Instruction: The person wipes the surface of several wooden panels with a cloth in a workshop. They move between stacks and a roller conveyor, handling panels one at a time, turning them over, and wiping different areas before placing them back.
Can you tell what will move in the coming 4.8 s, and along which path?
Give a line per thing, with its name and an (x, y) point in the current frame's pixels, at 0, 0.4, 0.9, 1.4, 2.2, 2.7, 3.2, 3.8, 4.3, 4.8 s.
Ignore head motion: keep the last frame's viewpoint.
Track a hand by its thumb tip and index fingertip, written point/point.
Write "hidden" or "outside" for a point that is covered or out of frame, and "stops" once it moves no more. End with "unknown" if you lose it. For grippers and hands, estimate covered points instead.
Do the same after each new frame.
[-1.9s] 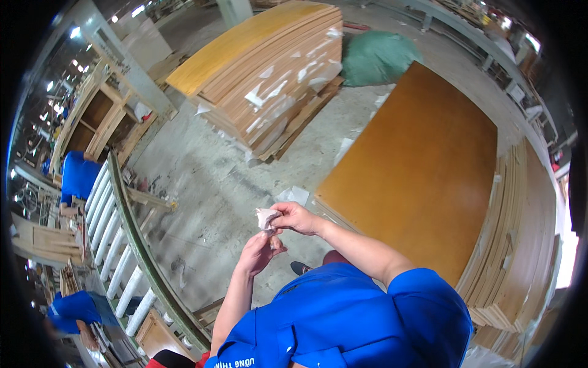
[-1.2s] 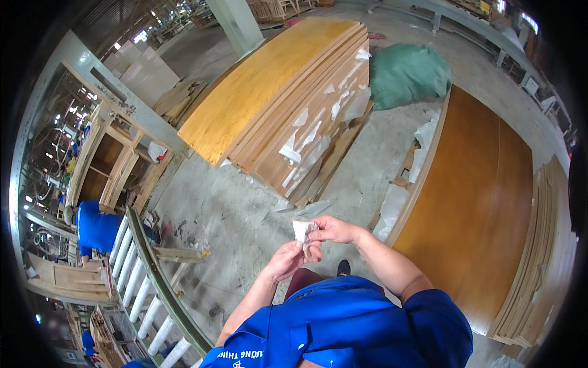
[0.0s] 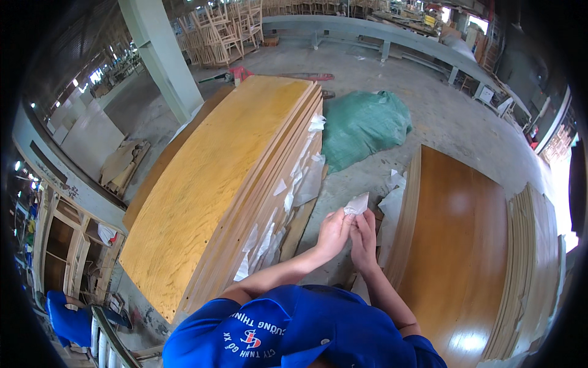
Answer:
small white plastic glue pouch: (356, 205) (384, 177) (402, 134) (433, 149) (434, 161) (425, 155) (422, 153) (425, 155) (443, 162) (446, 166)
left hand: (351, 215)/(350, 216) (378, 192)/(381, 185) (394, 145)/(395, 145) (426, 154)/(429, 158) (395, 168)/(394, 170) (389, 179)/(388, 182) (383, 182)/(382, 183) (390, 180)/(392, 181) (429, 180)/(428, 180) (435, 182)/(435, 181)
right hand: (351, 227)/(354, 211) (385, 184)/(379, 175) (398, 133)/(398, 126) (435, 149)/(431, 144) (437, 160)/(436, 161) (427, 152)/(427, 156) (426, 151)/(425, 155) (428, 153)/(428, 157) (447, 159)/(445, 164) (449, 162)/(448, 168)

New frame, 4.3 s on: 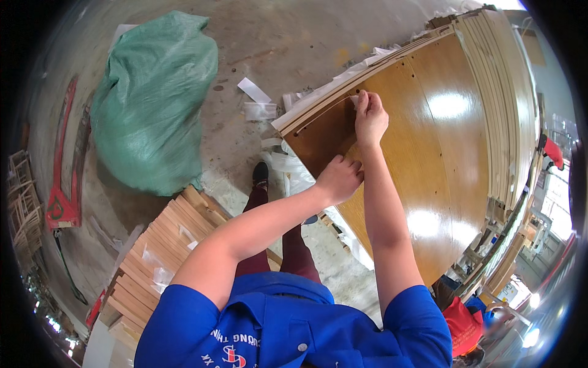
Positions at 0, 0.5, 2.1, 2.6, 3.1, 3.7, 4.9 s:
small white plastic glue pouch: (356, 101) (364, 97) (410, 73) (408, 73) (412, 82) (428, 125) (441, 185)
left hand: (357, 180)/(355, 176) (366, 165)/(365, 158) (359, 167)/(366, 156) (358, 167)/(365, 155) (355, 165)/(364, 154) (353, 159)/(361, 150) (349, 153)/(356, 143)
right hand: (363, 93)/(363, 98) (368, 88)/(369, 95) (415, 70)/(416, 70) (414, 70)/(413, 75) (418, 79)/(416, 86) (434, 124)/(431, 129) (446, 186)/(441, 189)

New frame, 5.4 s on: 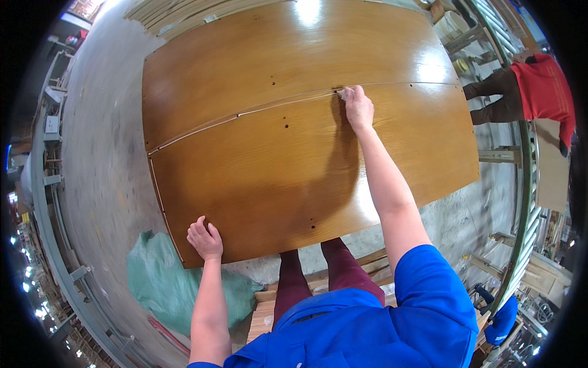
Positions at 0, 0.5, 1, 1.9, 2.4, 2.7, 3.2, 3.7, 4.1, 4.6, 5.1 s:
small white plastic glue pouch: (344, 94) (358, 91) (408, 91) (440, 91) (453, 91) (456, 90) (460, 95) (466, 118) (469, 136) (470, 143) (473, 177)
left hand: (209, 224)/(203, 216) (331, 153)/(328, 143) (331, 154)/(328, 143) (322, 158)/(318, 146) (320, 160)/(316, 147) (319, 160)/(315, 149) (318, 159)/(313, 148) (317, 157)/(311, 145) (317, 153)/(311, 142) (319, 151)/(311, 140) (320, 148)/(312, 137)
right hand: (346, 88)/(352, 92) (360, 84)/(364, 90) (411, 85)/(412, 91) (444, 87)/(443, 93) (458, 88)/(457, 94) (460, 88)/(459, 94) (464, 92)/(463, 98) (471, 116)/(469, 122) (475, 135)/(472, 140) (475, 142)/(472, 147) (478, 175)/(476, 180)

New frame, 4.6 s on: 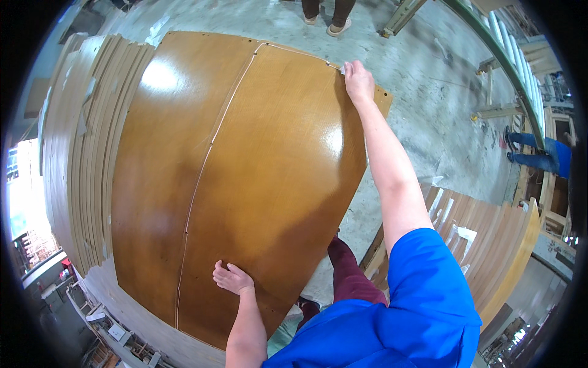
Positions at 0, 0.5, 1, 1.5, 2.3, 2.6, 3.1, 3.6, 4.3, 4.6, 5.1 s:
small white plastic glue pouch: (344, 70) (387, 95) (388, 95) (273, 275) (278, 300) (273, 298) (238, 286) (202, 269) (191, 263) (196, 266) (357, 278)
left hand: (229, 263)/(219, 262) (227, 263)/(216, 260) (228, 261)/(219, 259) (223, 299)/(214, 301) (229, 307)/(218, 308) (231, 307)/(219, 307) (233, 308)/(221, 308) (235, 308)/(222, 308) (236, 309)/(222, 310) (233, 310)/(219, 311) (230, 312)/(218, 312)
right hand: (346, 62)/(351, 68) (391, 87)/(394, 93) (390, 91)/(395, 89) (273, 274)/(269, 267) (274, 300)/(277, 296) (269, 298)/(271, 295) (233, 285)/(237, 282) (198, 269)/(202, 264) (187, 263)/(192, 259) (193, 262)/(191, 255) (359, 271)/(349, 277)

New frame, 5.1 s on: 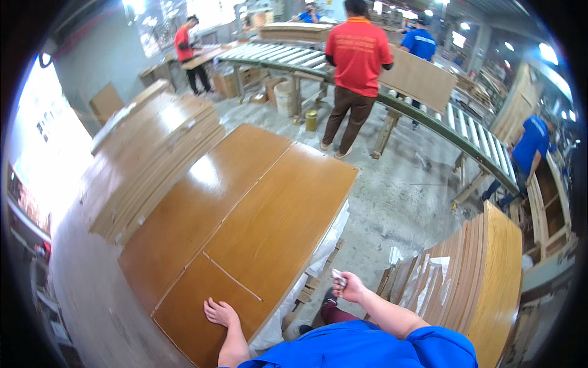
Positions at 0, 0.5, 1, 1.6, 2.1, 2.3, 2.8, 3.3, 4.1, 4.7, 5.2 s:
small white plastic glue pouch: (338, 278) (373, 233) (413, 200) (435, 158) (489, 183) (496, 190) (514, 198) (532, 211) (525, 302) hidden hidden
yellow wood-grain panel: (498, 281) (498, 281) (498, 281) (498, 281) (509, 259) (503, 269) (513, 258) (524, 229) (508, 269) (519, 286) (533, 297)
left hand: (221, 300)/(210, 295) (379, 242)/(378, 239) (420, 212)/(417, 213) (437, 164)/(432, 168) (489, 190)/(489, 191) (494, 197)/(493, 196) (514, 202)/(510, 203) (531, 217)/(528, 218) (526, 297)/(522, 300) unknown
right hand: (340, 272)/(332, 274) (379, 230)/(368, 230) (419, 199)/(409, 198) (483, 197)/(482, 197) (480, 223)/(472, 216) (476, 230)/(473, 224) (492, 219)/(487, 221) (506, 214)/(504, 214) (500, 232)/(497, 239) (517, 238)/(508, 249) (550, 268)/(541, 280)

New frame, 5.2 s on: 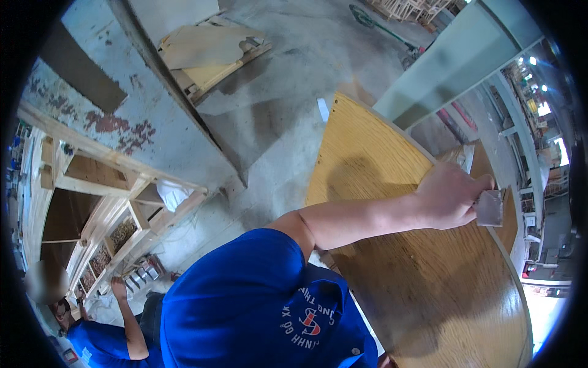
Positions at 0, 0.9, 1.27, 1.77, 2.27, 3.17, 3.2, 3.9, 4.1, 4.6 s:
small white plastic glue pouch: (489, 208) outside outside (172, 8) (165, 31) (176, 66) (177, 67) (179, 74) (173, 74) (219, 55)
yellow wood-grain panel: (423, 262) outside outside outside outside (199, 36) (199, 37) (200, 50) (195, 49) (195, 49)
left hand: (484, 207)/(479, 196) outside outside (173, 2)/(177, 4) (166, 25)/(172, 32) (180, 61)/(182, 69) (180, 61)/(182, 69) (183, 68)/(185, 75) (181, 67)/(182, 74) (221, 51)/(223, 56)
right hand: (445, 323)/(442, 304) (431, 28)/(445, 47) outside outside outside (216, 21)/(218, 27) (216, 22)/(218, 27) (208, 33)/(211, 37) (215, 39)/(216, 41) (239, 36)/(241, 38)

